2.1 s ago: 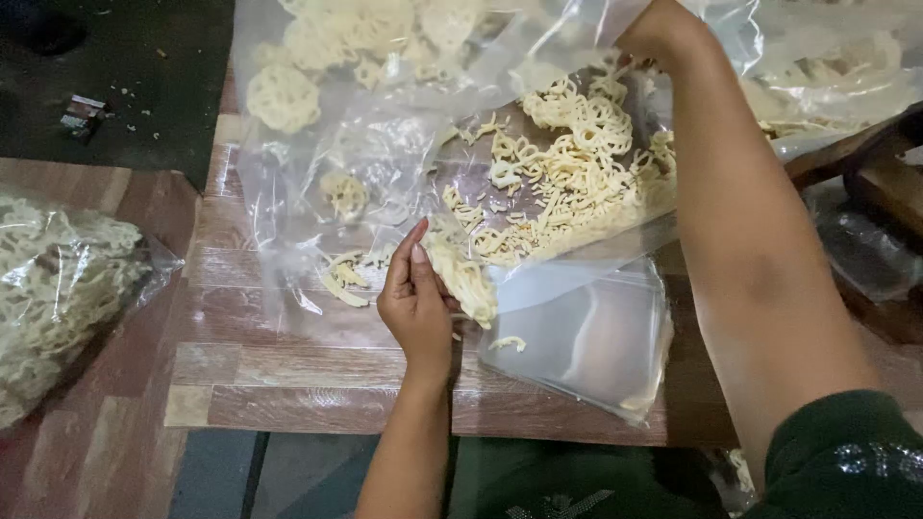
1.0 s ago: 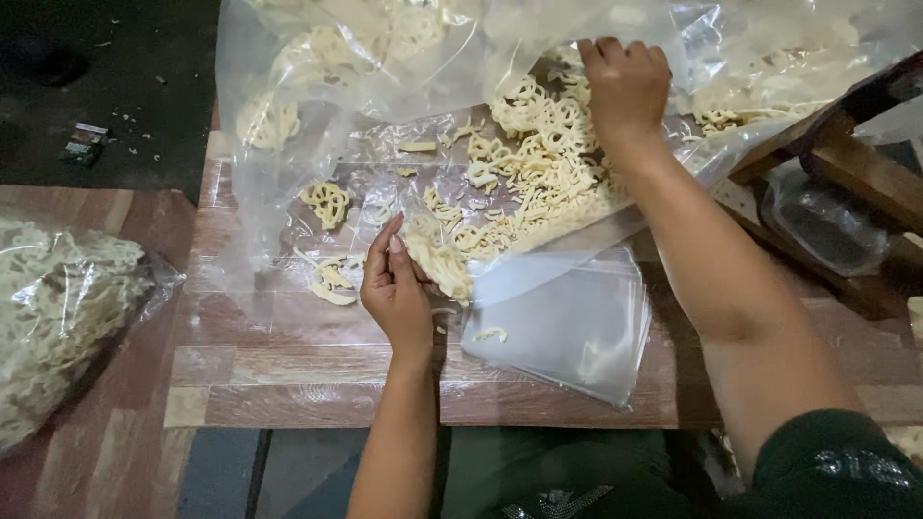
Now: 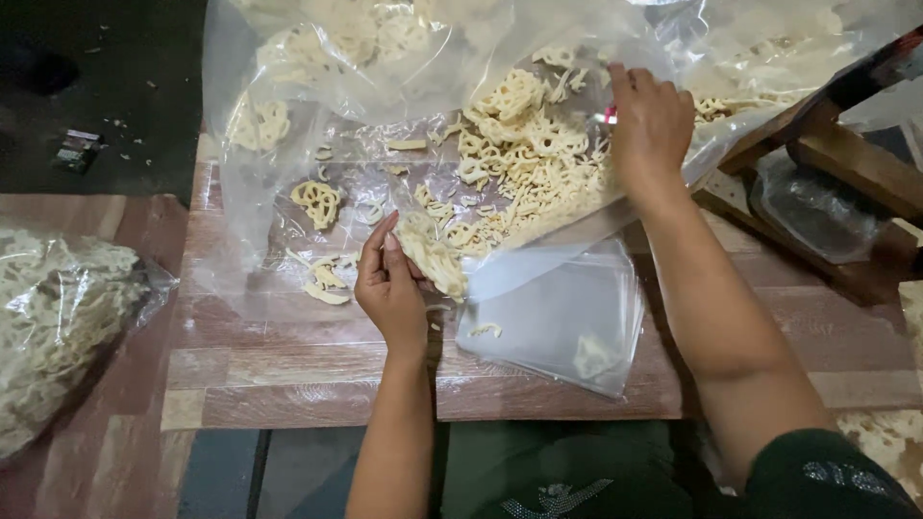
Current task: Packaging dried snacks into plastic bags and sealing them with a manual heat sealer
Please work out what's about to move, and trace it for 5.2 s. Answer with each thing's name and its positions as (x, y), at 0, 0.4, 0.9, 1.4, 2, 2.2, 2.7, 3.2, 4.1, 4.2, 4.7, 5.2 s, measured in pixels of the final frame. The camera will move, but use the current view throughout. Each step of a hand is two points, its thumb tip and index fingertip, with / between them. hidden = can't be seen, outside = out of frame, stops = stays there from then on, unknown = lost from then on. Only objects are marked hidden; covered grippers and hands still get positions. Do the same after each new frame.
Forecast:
metal tongs with pink band: (603, 107) (590, 184) (556, 175) (487, 172) (556, 138) (562, 135) (584, 132) (593, 191) (567, 190) (560, 197) (470, 231) (531, 166)
small clear plastic snack bag: (430, 255) (431, 253) (427, 253) (420, 240) (490, 181) (487, 176) (461, 171) (508, 187) (465, 211) (461, 212) (346, 231) (346, 228)
left hand: (390, 241)/(395, 218) (388, 241)/(392, 219) (382, 239)/(385, 216) (377, 225)/(374, 202) (448, 139)/(461, 115) (448, 137)/(454, 104) (418, 141)/(423, 114) (493, 176)/(488, 140) (441, 178)/(428, 139) (433, 172)/(425, 136) (299, 180)/(310, 154) (297, 186)/(313, 172)
right hand: (637, 107)/(618, 66) (609, 198)/(603, 150) (569, 204)/(565, 153) (501, 200)/(491, 154) (574, 177)/(552, 119) (575, 167)/(553, 114) (594, 185)/(587, 109) (623, 206)/(589, 172) (589, 219)/(565, 174) (582, 218)/(553, 179) (494, 252)/(475, 193) (544, 190)/(542, 165)

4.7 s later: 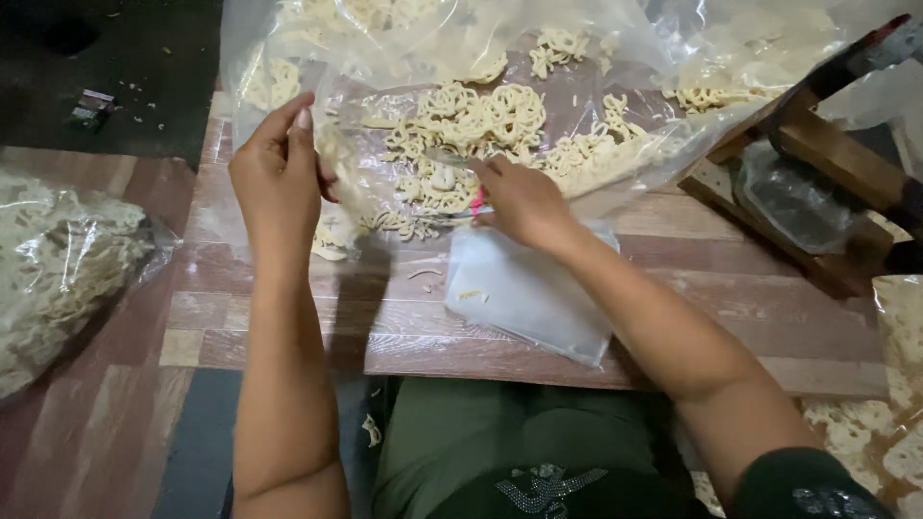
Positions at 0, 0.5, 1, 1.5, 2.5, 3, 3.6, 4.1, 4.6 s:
metal tongs with pink band: (464, 195) (526, 138) (498, 92) (362, 183) (635, 138) (563, 166) (570, 72) (599, 92) (614, 38)
small clear plastic snack bag: (346, 173) (347, 174) (413, 149) (284, 138) (407, 157) (443, 151) (511, 139) (394, 167) (394, 178)
left hand: (306, 118)/(318, 98) (304, 127)/(320, 117) (357, 78)/(376, 63) (183, 66)/(215, 44) (347, 101)/(365, 85) (396, 92)/(415, 79) (476, 51)/(494, 43) (336, 136)/(344, 109) (340, 159)/(356, 148)
right hand: (485, 216)/(472, 158) (538, 161)/(537, 138) (524, 129)/(500, 64) (389, 173)/(361, 138) (635, 169)/(636, 115) (579, 186)/(571, 167) (613, 87)/(597, 61) (597, 116)/(611, 76) (612, 62)/(635, 17)

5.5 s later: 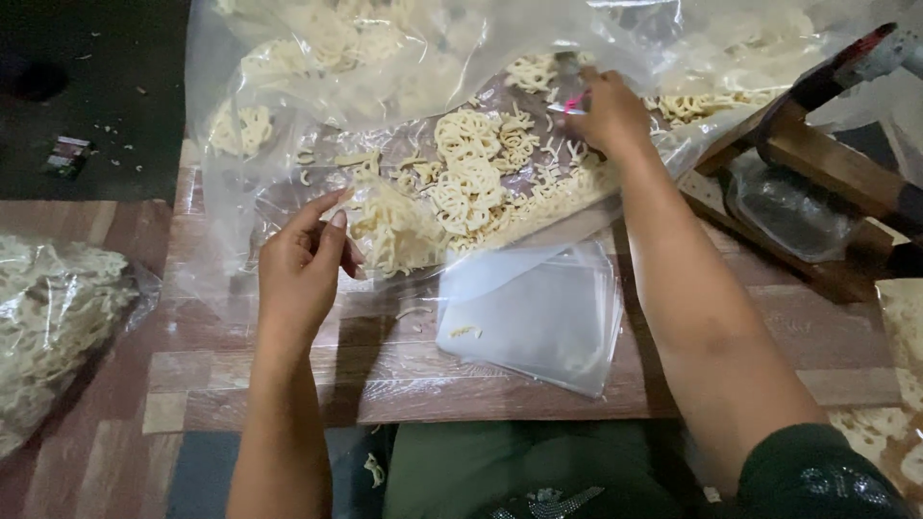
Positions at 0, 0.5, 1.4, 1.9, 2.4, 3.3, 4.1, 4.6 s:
metal tongs with pink band: (568, 95) (530, 125) (637, 124) (615, 155) (603, 207) (693, 290) (779, 338) (779, 338)
small clear plastic snack bag: (389, 228) (402, 221) (467, 200) (471, 217) (458, 190) (657, 207) (737, 255) (722, 307)
left hand: (340, 216)/(348, 192) (347, 208)/(362, 177) (417, 160)/(433, 124) (446, 174)/(453, 149) (524, 195)/(522, 147) (617, 141)/(637, 107) (733, 312)/(729, 200) (731, 322)/(720, 262)
right hand: (563, 125)/(570, 95) (539, 144)/(537, 114) (652, 168)/(637, 94) (631, 201)/(620, 164) (628, 242)/(618, 203) (684, 314)/(739, 257) (763, 244)/(771, 243) (794, 255)/(792, 229)

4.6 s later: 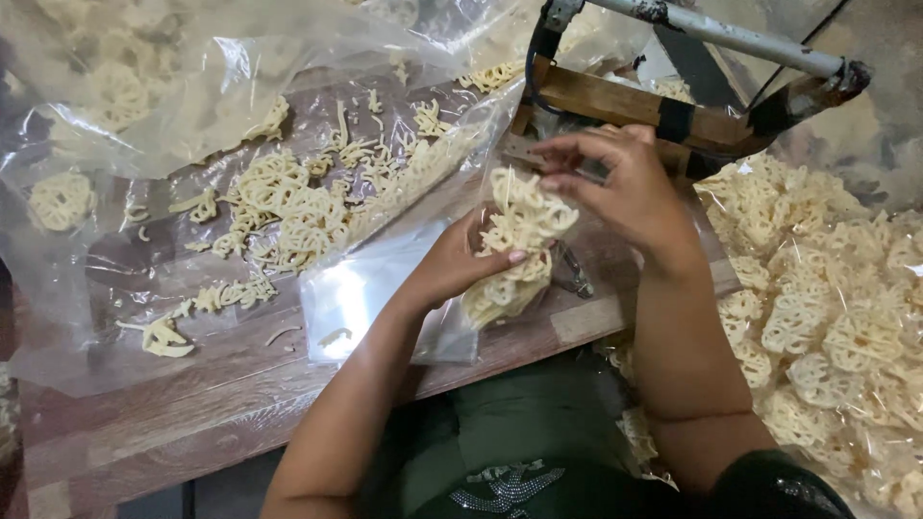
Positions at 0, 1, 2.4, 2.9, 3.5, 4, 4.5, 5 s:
small clear plastic snack bag: (516, 245) (507, 235) (532, 239) (583, 199) (622, 176) (640, 124) (647, 121) (618, 195)
left hand: (528, 257)/(518, 206) (522, 262)/(505, 212) (523, 197)/(533, 183) (561, 158)/(570, 146) (580, 130)/(588, 128) (621, 24)/(618, 28) (623, 29)/(619, 34) (586, 164)/(588, 171)
right hand: (545, 183)/(540, 162) (530, 196)/(544, 161) (567, 200)/(567, 197) (646, 164)/(643, 155) (693, 156)/(696, 154) (740, 70)/(741, 72) (753, 73)/(753, 72) (711, 163)/(719, 175)

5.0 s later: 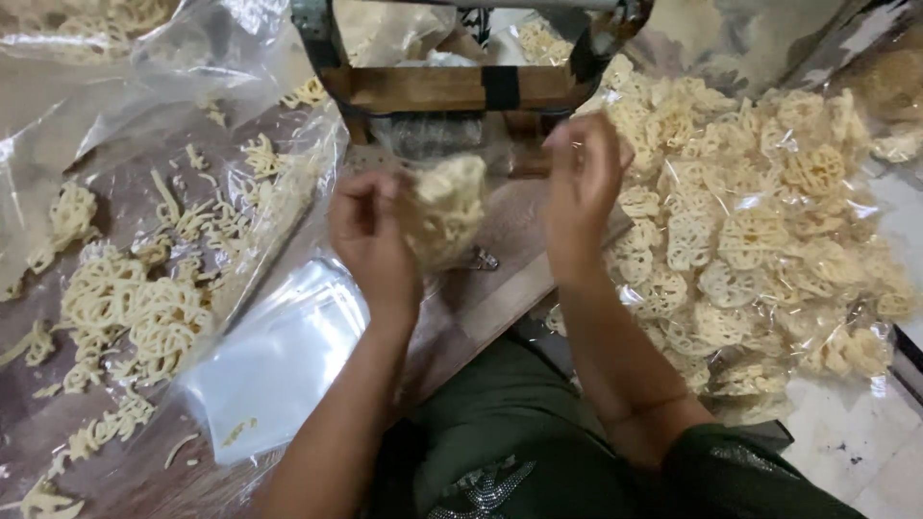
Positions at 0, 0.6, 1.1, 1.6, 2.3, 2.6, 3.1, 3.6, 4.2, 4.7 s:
metal tongs with pink band: (473, 261) (473, 261) (473, 261) (473, 261) (473, 261) (473, 261) (473, 261) (473, 261) (438, 260) (411, 259)
small clear plastic snack bag: (447, 208) (515, 244) (746, 172) (740, 155) hidden hidden hidden hidden hidden hidden
small clear plastic snack bag: hidden hidden hidden hidden (333, 350) (319, 351) (284, 354) (289, 344) (263, 358) (13, 450)
left hand: (406, 183)/(410, 190) (516, 248)/(459, 195) (593, 282)/(563, 227) (599, 319)/(596, 275) (310, 314)/(293, 295) (295, 315)/(280, 302) (220, 332)/(243, 336) (296, 334)/(281, 345) (245, 358)/(246, 346) outside
right hand: (521, 149)/(536, 156) (517, 268)/(559, 203) (699, 200)/(776, 166) (691, 206)/(740, 154) (339, 307)/(336, 276) (313, 283)/(304, 282) (348, 225)/(338, 228) (283, 380)/(305, 332) (338, 309)/(329, 239) (395, 284)/(426, 198)

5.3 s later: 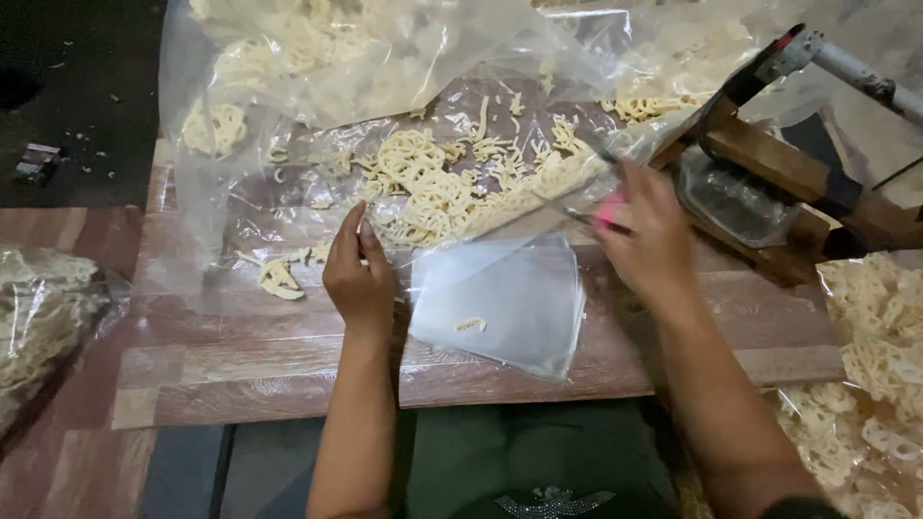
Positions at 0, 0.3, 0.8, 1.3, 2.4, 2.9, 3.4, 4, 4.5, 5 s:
metal tongs with pink band: (600, 202) (555, 183) (491, 156) (506, 255) (369, 97) (403, 102) (450, 142) (517, 198) (515, 218) hidden
small clear plastic snack bag: (392, 238) (392, 233) (394, 235) (428, 238) (350, 216) (342, 217) (352, 215) (400, 220) (434, 222) (365, 210)
left hand: (363, 228)/(360, 206) (370, 226)/(368, 205) (370, 222)/(365, 198) (418, 239)/(416, 213) (374, 229)/(361, 201) (374, 230)/(364, 202) (379, 228)/(368, 200) (379, 206)/(367, 178) (393, 197)/(385, 169) (375, 225)/(374, 204)
right hand: (598, 219)/(626, 161) (493, 114)/(481, 101) (512, 172)/(505, 141) (512, 278)/(503, 238) (374, 107)/(395, 83) (416, 121)/(414, 97) (499, 79)/(488, 93) (531, 229)/(519, 193) (523, 248)/(524, 206) (411, 130)/(407, 115)

